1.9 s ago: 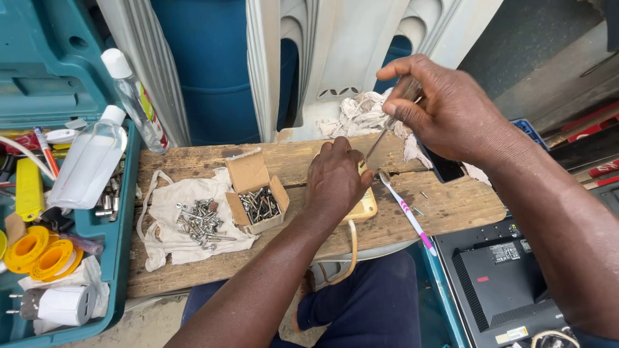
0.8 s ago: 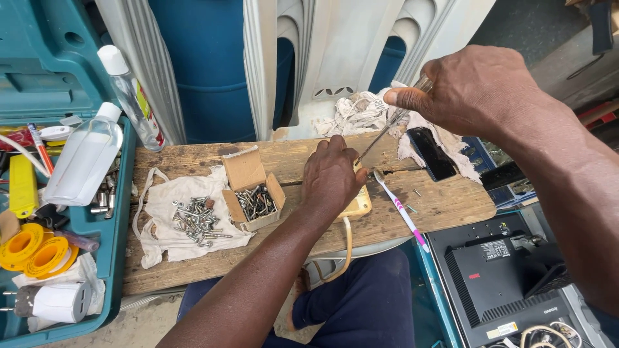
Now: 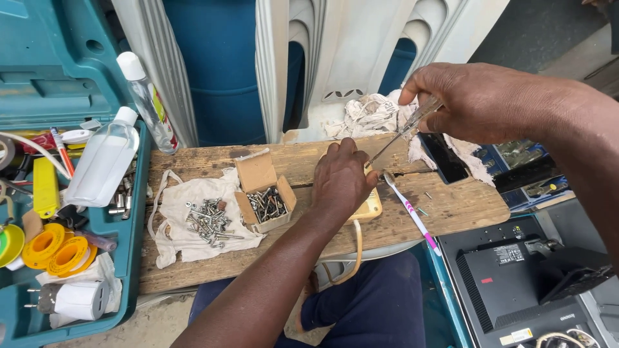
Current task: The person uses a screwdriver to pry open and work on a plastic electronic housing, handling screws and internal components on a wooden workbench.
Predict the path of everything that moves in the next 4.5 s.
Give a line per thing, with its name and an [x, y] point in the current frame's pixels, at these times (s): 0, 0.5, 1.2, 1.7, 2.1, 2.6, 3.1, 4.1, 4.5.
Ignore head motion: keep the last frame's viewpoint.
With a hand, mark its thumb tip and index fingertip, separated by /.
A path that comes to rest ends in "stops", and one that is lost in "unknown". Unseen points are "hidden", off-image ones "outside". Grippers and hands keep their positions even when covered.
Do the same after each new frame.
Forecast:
cream plastic electronic housing with cord: [368, 199] [368, 195] [360, 196] [354, 183] [360, 197] [367, 200] [369, 202] [360, 204] [363, 187]
clear-handled screwdriver: [408, 126] [413, 131] [439, 200] [443, 214] [425, 237] [442, 236] [438, 228] [435, 216] [412, 178]
left hand: [376, 175]/[364, 162] [371, 181]/[365, 151] [370, 180]/[341, 160] [368, 166]/[357, 132] [370, 184]/[368, 149] [375, 189]/[382, 155] [374, 190]/[387, 157] [363, 189]/[377, 159] [367, 167]/[372, 140]
right hand: [425, 126]/[401, 101] [415, 128]/[421, 128] [455, 216]/[450, 195] [463, 242]/[458, 213] [433, 273]/[439, 240] [445, 259]/[456, 237] [453, 240]/[451, 273] [438, 224]/[445, 218] [420, 201]/[419, 197]

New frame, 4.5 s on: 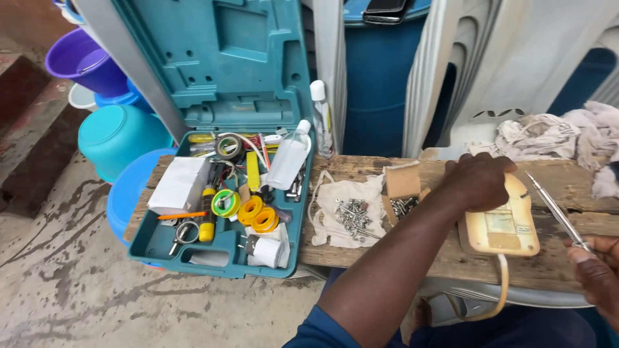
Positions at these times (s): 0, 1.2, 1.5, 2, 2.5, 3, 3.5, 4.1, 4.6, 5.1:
cream plastic electronic housing with cord: [501, 218] [468, 223] stops
clear-handled screwdriver: [566, 224] [470, 203] [438, 196] [316, 203] [321, 217] [321, 220] [326, 219] [325, 224] [331, 225] [321, 227]
white cardboard box: [180, 185] [180, 185] [180, 185] [180, 185] [180, 185] [186, 174] [173, 182] [148, 183] stops
flat clear bottle with white cap: [289, 158] [289, 158] [289, 158] [289, 158] [289, 158] [289, 158] [289, 158] [289, 158] [282, 154] [199, 133]
left hand: [508, 198]/[517, 173] [484, 228]/[498, 209] [306, 147]/[321, 137] [208, 157]/[213, 148] [195, 204]/[204, 194] [187, 185]/[167, 160] [169, 170]/[162, 159] [201, 197]/[196, 182] [282, 175]/[262, 144] [202, 148]/[178, 131]

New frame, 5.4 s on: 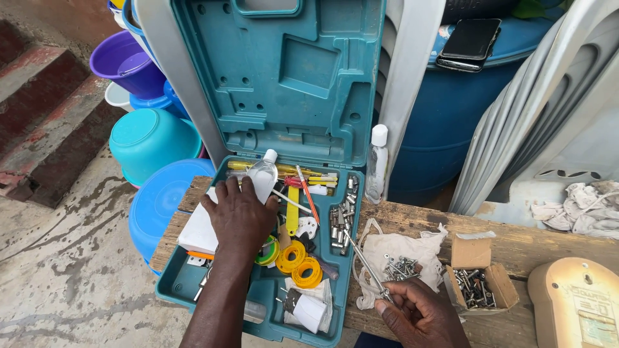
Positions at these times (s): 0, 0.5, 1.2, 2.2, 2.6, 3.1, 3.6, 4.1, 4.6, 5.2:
cream plastic electronic housing with cord: [577, 304] [577, 304] [577, 304] [577, 304] [577, 304] [577, 304] [577, 304] outside outside outside
clear-handled screwdriver: [374, 278] [371, 269] [369, 261] [375, 232] [388, 260] [381, 258] [397, 289] stops
yellow and black screwdriver: hidden hidden [328, 173] [324, 179] [319, 179] [357, 164] outside outside outside outside
left hand: [274, 194]/[251, 178] [323, 179]/[331, 173] [337, 179]/[328, 161] [323, 186]/[325, 174] [324, 186]/[328, 170] [364, 183]/[360, 166] outside outside/[596, 259] outside outside
right hand: [381, 305]/[383, 294] [377, 301]/[378, 277] [376, 285]/[376, 267] [381, 255]/[382, 242] [385, 277]/[391, 258] [403, 279]/[395, 259] outside outside outside outside

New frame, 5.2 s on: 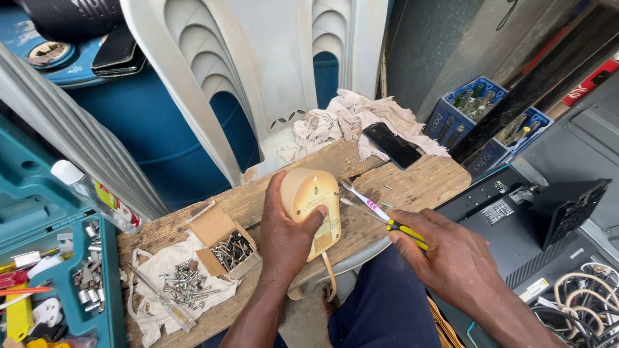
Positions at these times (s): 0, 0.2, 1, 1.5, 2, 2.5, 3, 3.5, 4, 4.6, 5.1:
yellow and black screwdriver: [392, 224] [399, 224] [397, 221] [399, 222] [398, 223] [409, 215] [404, 215] [406, 215] [409, 222] [406, 213] [405, 213]
right hand: [394, 236]/[388, 207] [403, 235]/[393, 210] [402, 232]/[392, 209] [403, 232]/[393, 211] [401, 237]/[403, 220] [412, 227]/[411, 216] [410, 234]/[413, 206] [407, 233]/[410, 210] [411, 228]/[413, 223] [409, 225]/[409, 215] [403, 220]/[407, 223]

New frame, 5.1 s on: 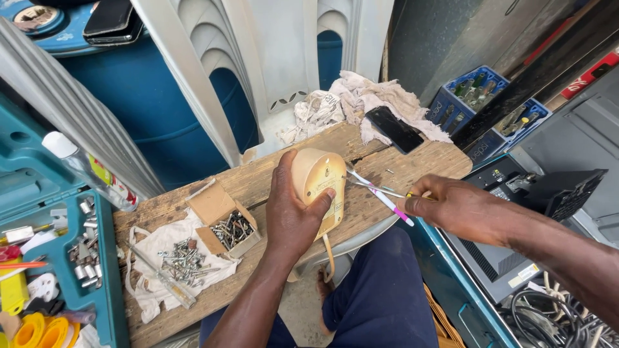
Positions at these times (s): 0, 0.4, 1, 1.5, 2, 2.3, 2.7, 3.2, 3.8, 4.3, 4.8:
yellow and black screwdriver: [408, 197] [403, 200] [405, 203] [403, 198] [406, 197] [408, 193] [402, 195] [395, 186] [398, 186] [399, 181] [407, 199]
right hand: [407, 204]/[409, 208] [408, 212]/[413, 199] [403, 206]/[404, 205] [410, 212]/[408, 186] [412, 216]/[408, 184] [409, 199]/[415, 208] [402, 207]/[415, 200] [402, 200]/[397, 179] [402, 207]/[402, 176] [407, 206]/[401, 173] [403, 207]/[407, 194]

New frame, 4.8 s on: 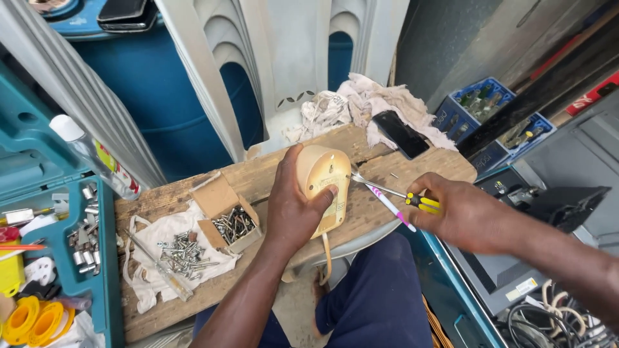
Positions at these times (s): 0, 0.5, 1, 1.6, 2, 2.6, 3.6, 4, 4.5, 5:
cream plastic electronic housing with cord: [325, 186] [326, 185] [323, 181] [325, 182] [331, 179] [326, 185] [327, 184] [318, 196] [323, 217] [321, 220]
yellow and black screwdriver: [411, 198] [408, 196] [404, 186] [406, 190] [414, 192] [409, 195] [410, 184] [418, 195] [394, 210] [383, 218]
left hand: [333, 184]/[300, 142] [335, 185]/[302, 141] [333, 185]/[301, 142] [334, 185]/[303, 142] [338, 186]/[307, 142] [335, 187]/[303, 143] [336, 188]/[305, 143] [322, 192]/[290, 154] [305, 206]/[324, 195] [303, 206]/[324, 197]
right hand: [407, 206]/[411, 194] [409, 190]/[403, 206] [402, 193]/[408, 184] [405, 200]/[411, 188] [410, 201]/[417, 194] [408, 187]/[404, 193] [405, 184]/[411, 184] [408, 204]/[402, 196] [382, 222]/[380, 213] [373, 229]/[373, 219]

